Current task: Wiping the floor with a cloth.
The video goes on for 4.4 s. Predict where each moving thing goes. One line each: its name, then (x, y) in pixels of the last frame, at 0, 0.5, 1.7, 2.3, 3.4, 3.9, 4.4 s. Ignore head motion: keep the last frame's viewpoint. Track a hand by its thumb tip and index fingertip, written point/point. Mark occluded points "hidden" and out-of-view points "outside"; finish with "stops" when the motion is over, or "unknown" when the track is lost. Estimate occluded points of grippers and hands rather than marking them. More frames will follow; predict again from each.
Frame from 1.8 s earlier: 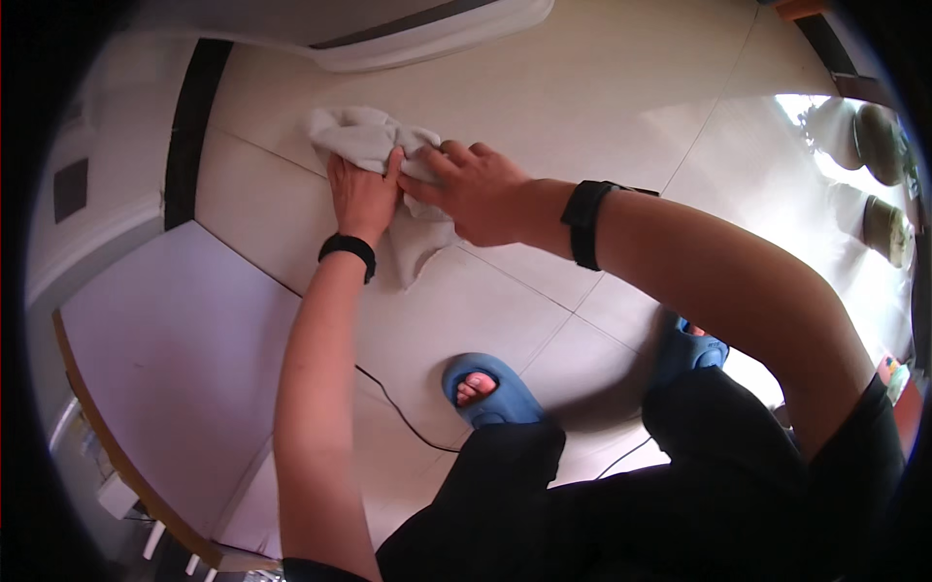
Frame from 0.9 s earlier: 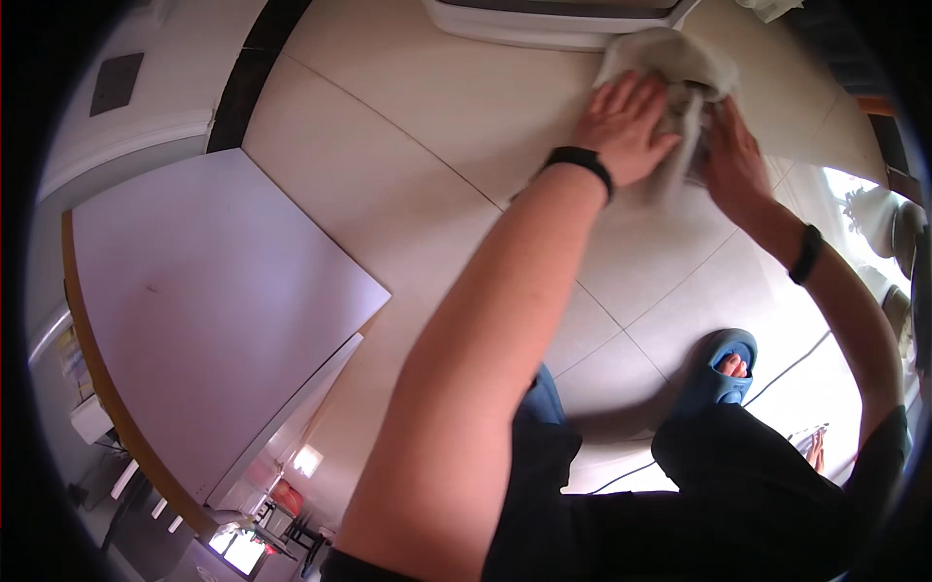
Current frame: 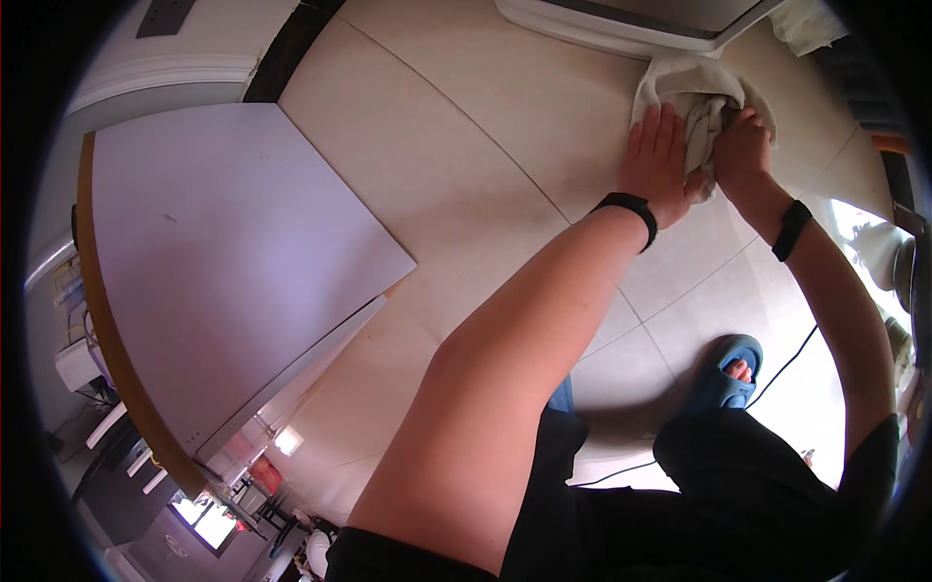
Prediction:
light gray cloth: (705, 116) (557, 145) (537, 76) (536, 66) (570, 104) (527, 74) (515, 80)
left hand: (704, 169)/(676, 111) (528, 102)/(502, 79) (545, 66)/(492, 59) (559, 73)/(521, 62) (586, 164)/(573, 140) (562, 114)/(536, 90) (552, 145)/(523, 107)
right hand: (735, 146)/(744, 125) (634, 202)/(614, 159) (574, 148)/(563, 86) (572, 162)/(571, 94) (599, 109)/(571, 55) (556, 104)/(529, 55) (548, 110)/(520, 59)

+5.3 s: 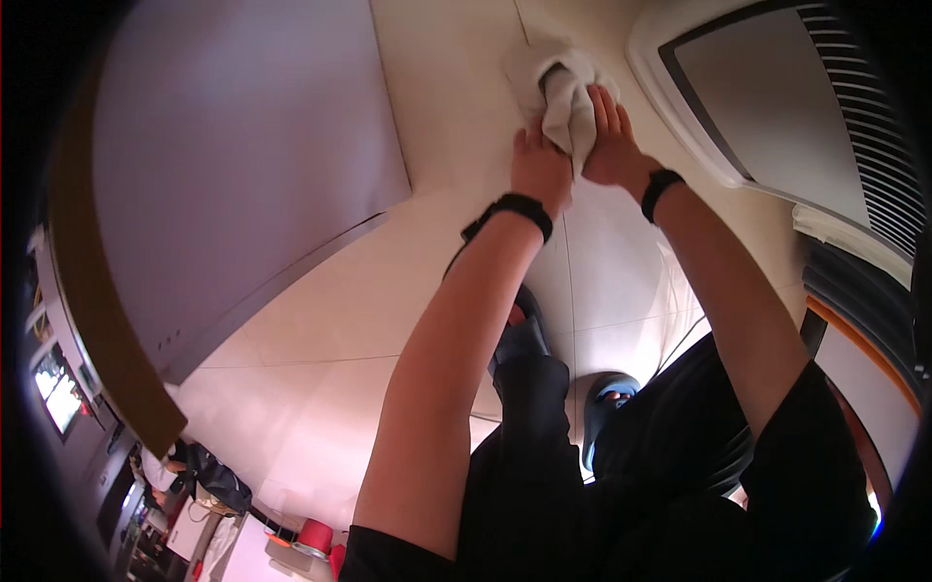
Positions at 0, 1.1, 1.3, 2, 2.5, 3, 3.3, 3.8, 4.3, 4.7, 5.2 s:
light gray cloth: (564, 99) (561, 179) (557, 224) (483, 189) (405, 285) (535, 196) (546, 197) (421, 251) (429, 355) (466, 388) (438, 349)
left hand: (564, 173)/(565, 138) (562, 231)/(562, 205) (548, 272)/(563, 241) (479, 254)/(452, 223) (405, 318)/(384, 303) (541, 247)/(509, 203) (546, 252)/(511, 209) (463, 282)/(407, 268) (472, 367)/(436, 378) (516, 384)/(474, 394) (503, 368)/(456, 364)
right hand: (582, 150)/(587, 99) (568, 254)/(580, 189) (575, 273)/(574, 222) (516, 228)/(506, 185) (449, 302)/(441, 284) (557, 269)/(559, 223) (564, 278)/(566, 222) (488, 296)/(463, 266) (482, 357)/(462, 350) (508, 389)/(503, 380) (493, 375)/(482, 355)

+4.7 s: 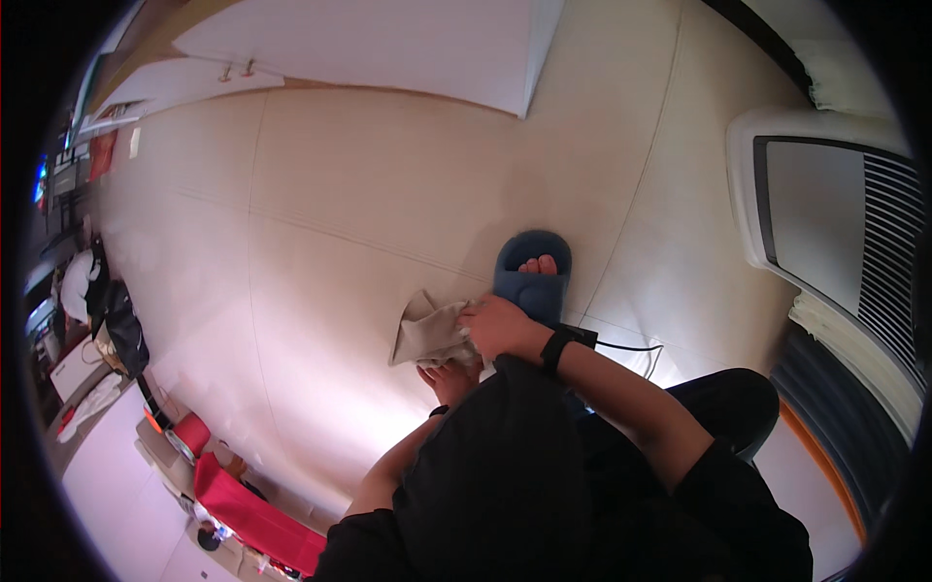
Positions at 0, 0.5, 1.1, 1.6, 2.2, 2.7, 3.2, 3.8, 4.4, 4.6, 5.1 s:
light gray cloth: (437, 332) (433, 279) (454, 236) (482, 204) (584, 174) (655, 273) (581, 186) (450, 249) (602, 191) (649, 220) (585, 123)
left hand: (483, 352)/(436, 345) (481, 329)/(438, 304) (486, 286)/(444, 265) (494, 261)/(461, 231) (576, 214)/(564, 183) (632, 273)/(648, 255) (552, 235)/(550, 201) (473, 306)/(459, 273) (567, 211)/(580, 184) (625, 230)/(639, 208) (574, 154)/(560, 118)
right hand: (487, 347)/(483, 337) (479, 326)/(477, 302) (493, 290)/(495, 269) (508, 261)/(515, 236) (595, 238)/(603, 232) (626, 292)/(628, 292) (572, 229)/(575, 225) (483, 297)/(480, 289) (584, 240)/(599, 216) (629, 265)/(660, 237) (580, 178)/(601, 140)

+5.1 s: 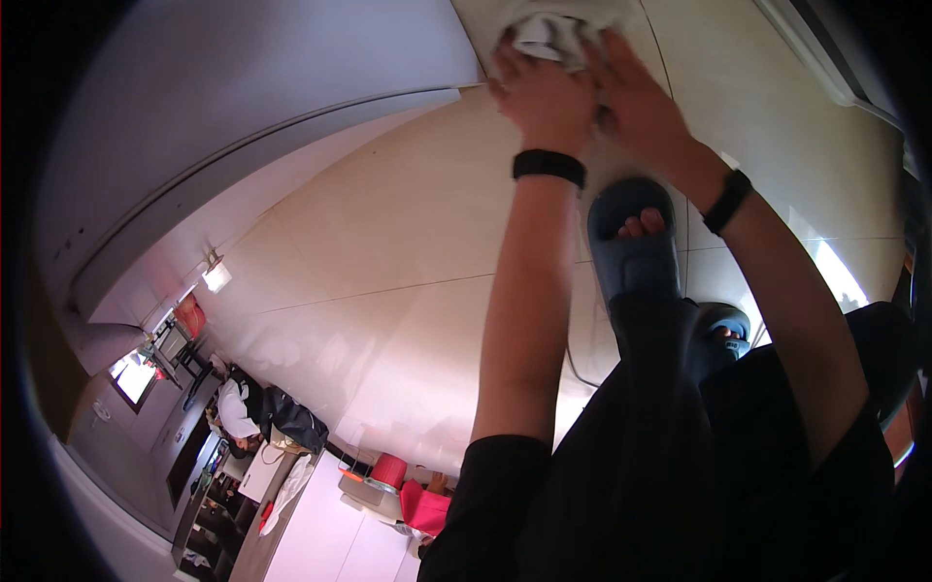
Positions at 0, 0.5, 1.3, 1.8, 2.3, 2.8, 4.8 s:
light gray cloth: (559, 35) (630, 61) (500, 36) (582, 84) (573, 82) (554, 50) (552, 51)
left hand: (576, 75)/(532, 46) (629, 106)/(601, 66) (547, 82)/(524, 59) (587, 139)/(559, 100) (577, 127)/(547, 99) (565, 102)/(541, 74) (572, 100)/(524, 58)
right hand: (602, 98)/(590, 43) (650, 131)/(663, 76) (560, 102)/(538, 31) (611, 132)/(612, 84) (597, 137)/(601, 81) (597, 104)/(593, 51) (608, 111)/(597, 54)

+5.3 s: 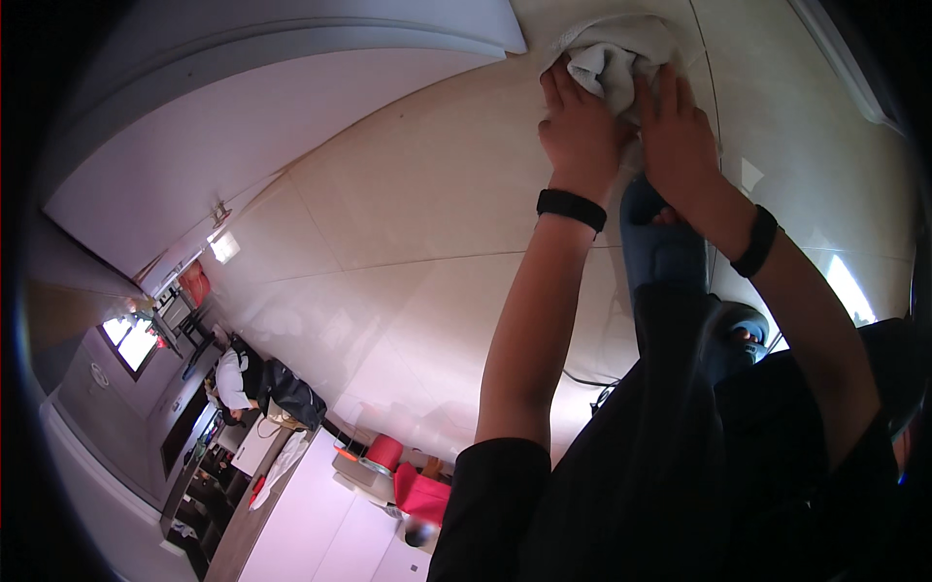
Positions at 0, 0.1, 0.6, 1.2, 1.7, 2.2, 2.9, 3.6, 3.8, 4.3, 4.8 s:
light gray cloth: (612, 67) (605, 67) (573, 78) (606, 88) (569, 99) (561, 119) (556, 127) (528, 146) (496, 158) (461, 132) (505, 176)
left hand: (630, 127)/(574, 66) (626, 127)/(571, 66) (596, 126)/(549, 71) (607, 136)/(580, 82) (575, 135)/(555, 112) (555, 145)/(533, 123) (566, 147)/(538, 121) (544, 167)/(514, 161) (483, 174)/(470, 175) (440, 143)/(432, 146) (504, 189)/(474, 165)
right hand: (651, 125)/(646, 72) (644, 126)/(638, 74) (620, 140)/(606, 91) (625, 134)/(626, 87) (590, 153)/(599, 116) (582, 174)/(585, 145) (581, 175)/(587, 145) (564, 190)/(556, 156) (535, 215)/(513, 179) (510, 189)/(484, 148) (548, 221)/(536, 195)

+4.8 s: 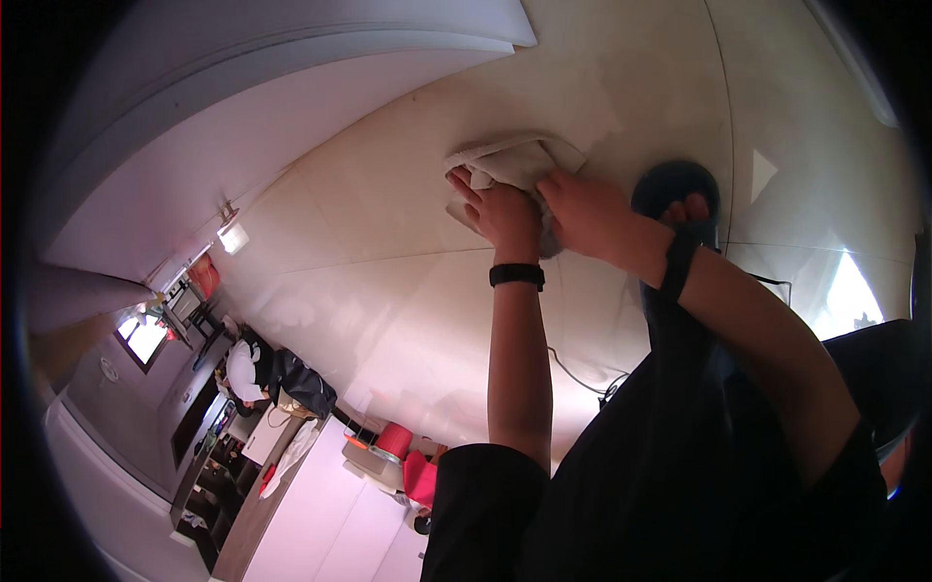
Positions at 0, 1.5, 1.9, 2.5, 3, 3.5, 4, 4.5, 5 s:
light gray cloth: (518, 169) (515, 142) (512, 141) (499, 133) (515, 122) (518, 127) (522, 128) (533, 121) (546, 126)
left hand: (516, 182)/(486, 157) (501, 139)/(456, 116) (497, 135)/(443, 114) (488, 138)/(449, 104) (511, 130)/(472, 90) (512, 112)/(460, 80) (511, 118)/(457, 78) (541, 120)/(495, 79) (556, 121)/(517, 74)
right hand: (562, 215)/(550, 189) (557, 192)/(559, 173) (551, 188)/(551, 168) (541, 174)/(541, 156) (549, 183)/(548, 162) (560, 184)/(560, 170) (566, 186)/(565, 166) (575, 185)/(576, 181) (586, 184)/(592, 174)

